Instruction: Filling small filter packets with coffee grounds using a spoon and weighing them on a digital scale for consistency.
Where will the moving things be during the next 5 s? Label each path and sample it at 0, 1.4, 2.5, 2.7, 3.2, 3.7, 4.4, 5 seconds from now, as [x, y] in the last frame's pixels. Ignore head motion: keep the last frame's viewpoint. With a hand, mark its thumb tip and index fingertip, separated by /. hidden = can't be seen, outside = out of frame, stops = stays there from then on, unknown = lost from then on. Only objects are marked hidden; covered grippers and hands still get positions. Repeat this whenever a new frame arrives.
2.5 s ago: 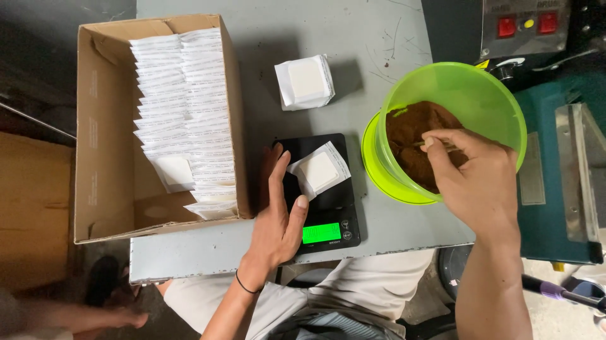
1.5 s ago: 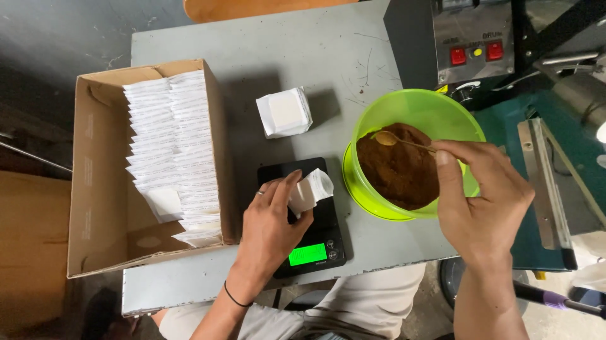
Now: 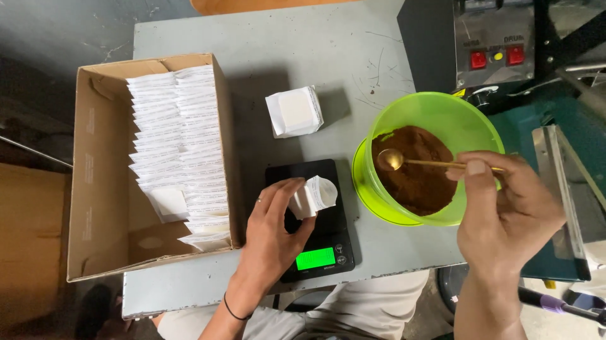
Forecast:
long gold spoon: [428, 162] [413, 200] stops
white filter packet: [312, 196] [303, 196] [297, 195] [294, 190] [276, 179] [284, 178] [288, 166] [286, 162]
left hand: [308, 217]/[301, 182] [288, 223]/[271, 184] [291, 220]/[272, 188] [297, 226]/[269, 186] [295, 185]/[285, 181] [294, 194]/[283, 182] [281, 185]/[283, 176] [272, 184]/[270, 181]
right hand: [476, 159]/[465, 154] [409, 177]/[430, 214] [314, 191]/[321, 198] [302, 199]/[306, 196] [282, 162]/[279, 141] [299, 165]/[302, 168] [299, 166]/[301, 169] [296, 179]/[293, 168]

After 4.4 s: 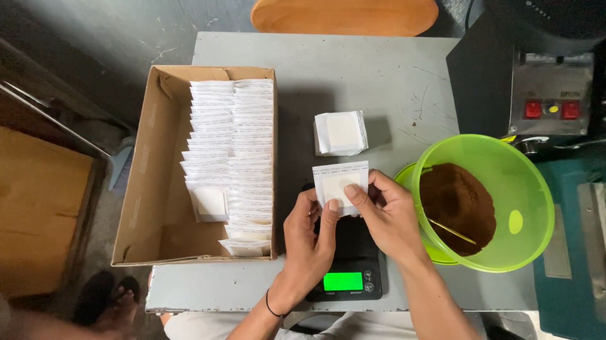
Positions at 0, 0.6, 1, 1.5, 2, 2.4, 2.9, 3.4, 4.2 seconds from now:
white filter packet: [341, 187] [347, 183] [258, 217] [189, 213] [208, 203] [208, 200] [204, 204] stops
left hand: [333, 204]/[333, 195] [335, 203]/[330, 200] [240, 228]/[214, 230] [168, 219]/[162, 212] [189, 215]/[185, 213] [206, 219]/[184, 200] [212, 221]/[181, 200] [216, 180]/[178, 181] [330, 155]/[326, 120]
right hand: [348, 188]/[348, 191] [348, 201]/[344, 189] [269, 219]/[274, 216] [214, 212]/[218, 212] [233, 216]/[230, 208] [231, 209]/[226, 202] [205, 190]/[206, 188] [226, 184]/[254, 197] [349, 139]/[368, 126]

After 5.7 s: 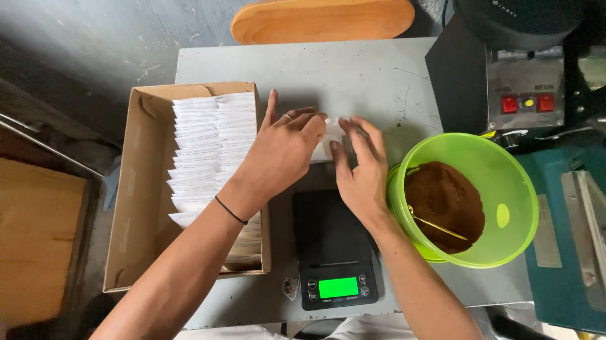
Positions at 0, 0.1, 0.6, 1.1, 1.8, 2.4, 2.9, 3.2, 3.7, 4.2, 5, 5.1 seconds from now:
white filter packet: [329, 137] [329, 140] [330, 138] [340, 165] [327, 182] [326, 203] [327, 206] [326, 207] [326, 207] [329, 209] stops
left hand: [315, 136]/[318, 131] [318, 130]/[319, 132] [297, 105]/[296, 107] [343, 186]/[338, 171] [328, 199]/[330, 196] [347, 227]/[343, 220] [348, 229]/[345, 226] [348, 231]/[343, 230] [348, 231]/[345, 230] [345, 233]/[341, 227] [341, 231]/[337, 226] [343, 232]/[336, 225]
right hand: [334, 141]/[340, 120] [337, 138]/[341, 127] [347, 148]/[344, 155] [344, 168]/[347, 169] [346, 204]/[333, 194] [357, 227]/[348, 212] [358, 233]/[349, 216] [359, 236]/[349, 219] [358, 238]/[350, 219] [355, 238]/[352, 220] stops

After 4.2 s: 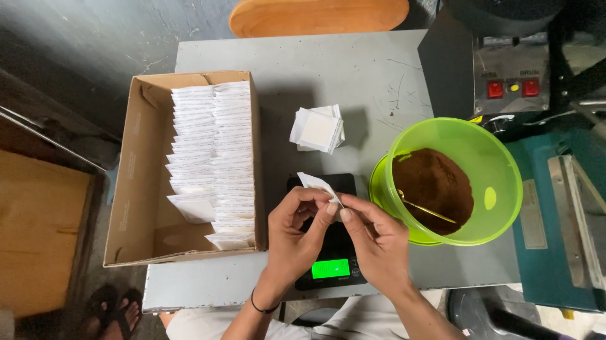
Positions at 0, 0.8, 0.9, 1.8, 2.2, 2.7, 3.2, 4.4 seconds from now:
left hand: [333, 207]/[330, 202] [329, 205]/[326, 201] [331, 206]/[325, 200] [331, 214]/[330, 192] [328, 219]/[327, 195] [332, 222]/[328, 196] [330, 222]/[326, 198] [329, 212]/[331, 206]
right hand: [345, 215]/[342, 199] [342, 213]/[337, 198] [342, 214]/[337, 199] [342, 210]/[337, 200] [338, 212]/[332, 203] [338, 213]/[332, 207] [339, 212]/[332, 208] [337, 212]/[336, 211]

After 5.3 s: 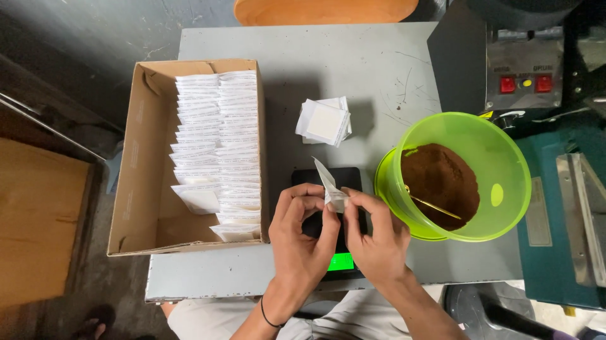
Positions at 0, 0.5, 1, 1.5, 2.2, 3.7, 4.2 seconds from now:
long gold spoon: [433, 207] [433, 207] [433, 207] [433, 207] [433, 207] [436, 192] [468, 163]
white filter packet: [330, 187] [336, 185] [347, 213] [348, 222] [360, 219] [376, 206] [390, 196]
left hand: [328, 205]/[327, 210] [339, 210]/[329, 212] [325, 221]/[352, 174] [343, 218]/[352, 201] [373, 230]/[365, 197] [387, 225]/[376, 183] [401, 214]/[390, 177]
right hand: [350, 201]/[353, 197] [343, 211]/[337, 189] [344, 230]/[354, 233] [330, 252]/[349, 242] [337, 245]/[357, 229] [467, 200]/[470, 209] [485, 151]/[480, 150]

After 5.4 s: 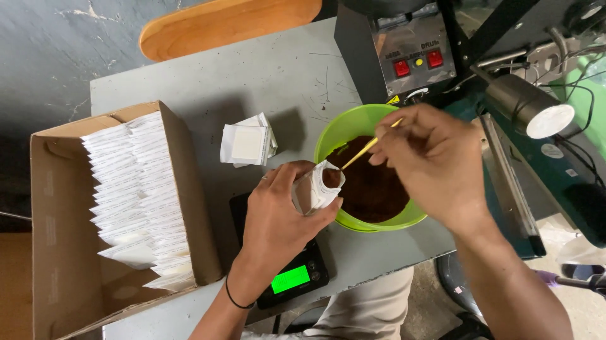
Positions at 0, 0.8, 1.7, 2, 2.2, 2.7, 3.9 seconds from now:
long gold spoon: [364, 150] [360, 161] [361, 147] [335, 190] [362, 151] [357, 161] [304, 200]
white filter packet: [320, 187] [310, 193] [315, 186] [314, 188] [309, 188] [305, 192] [294, 202]
left hand: [336, 202]/[312, 171] [326, 205]/[305, 179] [333, 200]/[307, 169] [332, 199]/[308, 173] [328, 200]/[303, 176] [321, 204]/[300, 177] [312, 213]/[288, 184]
right hand: [385, 133]/[378, 134] [366, 158]/[359, 163] [392, 123]/[385, 121] [364, 191]/[350, 193] [398, 143]/[398, 132] [371, 149]/[362, 150] [340, 201]/[325, 202]

